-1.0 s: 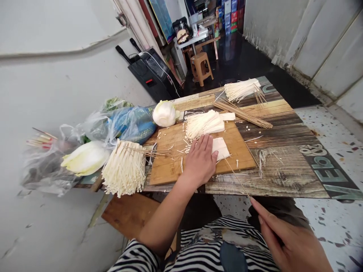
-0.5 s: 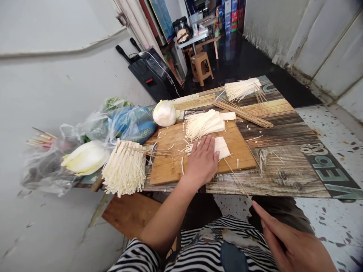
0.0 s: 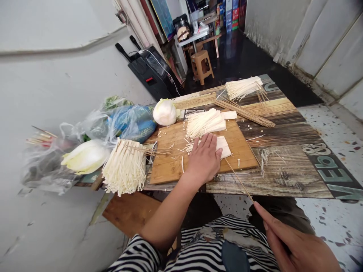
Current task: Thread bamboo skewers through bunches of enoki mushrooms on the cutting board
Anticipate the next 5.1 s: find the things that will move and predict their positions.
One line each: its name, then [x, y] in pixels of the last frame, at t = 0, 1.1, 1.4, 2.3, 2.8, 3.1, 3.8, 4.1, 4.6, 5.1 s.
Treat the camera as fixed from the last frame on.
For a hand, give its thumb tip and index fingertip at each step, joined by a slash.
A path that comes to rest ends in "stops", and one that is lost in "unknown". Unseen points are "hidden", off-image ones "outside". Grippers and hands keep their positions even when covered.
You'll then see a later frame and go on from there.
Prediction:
bamboo skewer: [237, 178] [237, 179] [236, 178] [229, 172] [227, 167] [226, 164] [226, 163] [225, 163] [226, 162] [223, 161]
right hand: [270, 228]/[257, 202] [269, 230]/[256, 204] [268, 228]/[253, 201] [251, 208]/[237, 187] [245, 206]/[233, 184] [241, 195]/[231, 178] [243, 191]/[233, 175] [240, 189]/[232, 175] [242, 191]/[231, 174] [234, 186]/[227, 171]

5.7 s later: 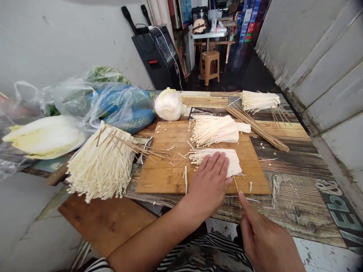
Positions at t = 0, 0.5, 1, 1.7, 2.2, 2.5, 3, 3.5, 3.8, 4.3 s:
right hand: [246, 215]/[240, 193] [245, 211]/[239, 191] [245, 201]/[237, 184] [249, 208]/[241, 189] [254, 224]/[244, 199] [257, 223]/[245, 198] [249, 216]/[241, 191] [253, 224]/[249, 199] [252, 223]/[249, 197] [250, 222]/[244, 195]

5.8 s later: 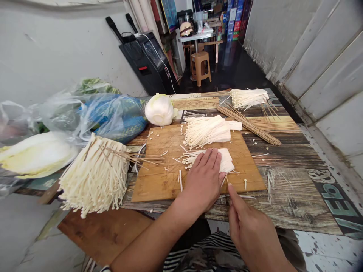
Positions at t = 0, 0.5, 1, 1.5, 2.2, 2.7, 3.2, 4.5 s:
bamboo skewer: [227, 178] [227, 177] [228, 174] [232, 174] [222, 182] [225, 185] [228, 187] [226, 184]
flat fanned enoki bunch: [213, 160] [213, 160] [214, 160] [242, 150] [229, 163] stops
left hand: [225, 172]/[220, 154] [225, 172]/[221, 154] [227, 174]/[221, 155] [208, 178]/[210, 162] [220, 188]/[214, 167] [220, 182]/[215, 168] stops
right hand: [237, 204]/[230, 187] [236, 202]/[231, 185] [236, 187]/[230, 179] [246, 184]/[240, 170] [236, 199]/[226, 185] [245, 209]/[230, 191] [255, 222]/[234, 199] [254, 211]/[234, 193]

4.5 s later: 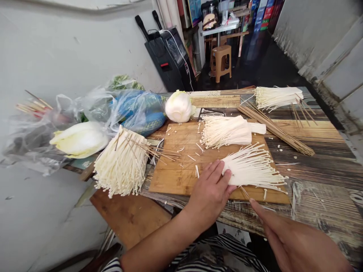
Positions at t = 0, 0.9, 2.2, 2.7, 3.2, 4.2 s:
bamboo skewer: [243, 190] [241, 188] [241, 187] [239, 186] [278, 189] [254, 188]
flat fanned enoki bunch: [248, 168] [248, 168] [250, 168] [249, 167] [250, 165] [235, 173]
left hand: [235, 187]/[231, 173] [235, 187]/[232, 173] [235, 187]/[231, 172] [235, 186]/[231, 173] [230, 206]/[209, 173] [246, 190]/[244, 166]
right hand: [274, 226]/[251, 202] [263, 214]/[247, 196] [262, 214]/[247, 196] [255, 205]/[243, 190] [297, 229]/[280, 190] [266, 213]/[257, 190]

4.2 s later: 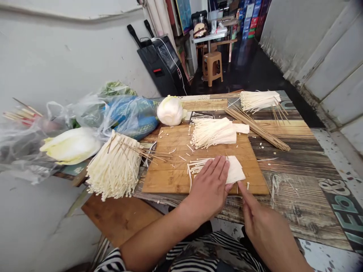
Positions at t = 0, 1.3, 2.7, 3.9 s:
bamboo skewer: [238, 181] [238, 186] [271, 187] hidden
flat fanned enoki bunch: [222, 170] hidden [242, 152] [256, 98]
right hand: [248, 203]/[240, 183] [252, 216]/[240, 188] [293, 206]/[277, 182] [228, 117]/[228, 122]

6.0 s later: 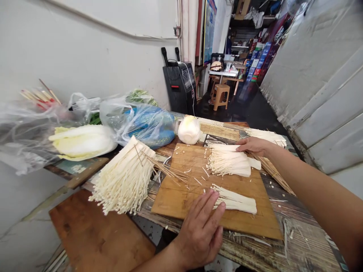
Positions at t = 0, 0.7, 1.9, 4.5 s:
slim enoki bunch: [235, 200] [234, 202] [239, 201] [243, 205]
slim enoki bunch: [228, 149] [218, 136] [235, 188] [243, 192]
left hand: [215, 225]/[224, 205] [215, 226]/[225, 207] [242, 211]/[234, 209] [244, 212]/[237, 183]
right hand: [234, 149]/[236, 148] [229, 136]/[228, 127] [256, 200]/[247, 196] [270, 161]/[266, 156]

